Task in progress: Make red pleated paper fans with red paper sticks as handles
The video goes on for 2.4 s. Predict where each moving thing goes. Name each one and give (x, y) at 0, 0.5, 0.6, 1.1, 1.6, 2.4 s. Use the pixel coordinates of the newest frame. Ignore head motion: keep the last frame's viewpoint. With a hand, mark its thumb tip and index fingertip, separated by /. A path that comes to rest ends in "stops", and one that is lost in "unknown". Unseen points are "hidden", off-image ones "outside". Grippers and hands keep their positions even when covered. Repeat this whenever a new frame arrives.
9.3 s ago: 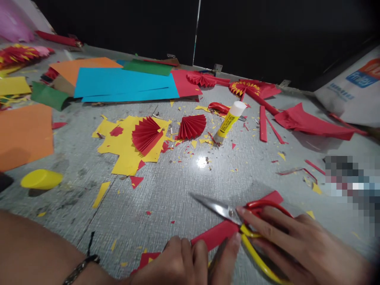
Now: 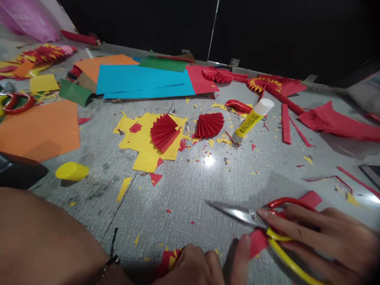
folded red paper stick: hidden hidden hidden (254, 220) (261, 209) (261, 209)

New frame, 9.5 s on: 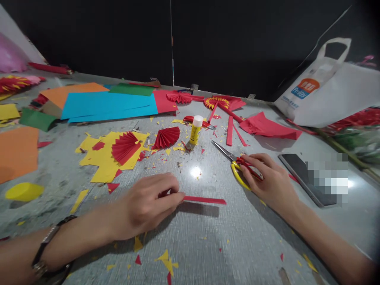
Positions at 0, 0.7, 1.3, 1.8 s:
folded red paper stick: (193, 199) (198, 172) (195, 174) (175, 199)
left hand: (177, 194)/(180, 205) (163, 180)/(177, 179) (168, 192)/(179, 190) (180, 192)/(172, 205)
right hand: (243, 167)/(240, 158) (227, 177)/(217, 174) (231, 187)/(222, 181) (210, 254)/(195, 234)

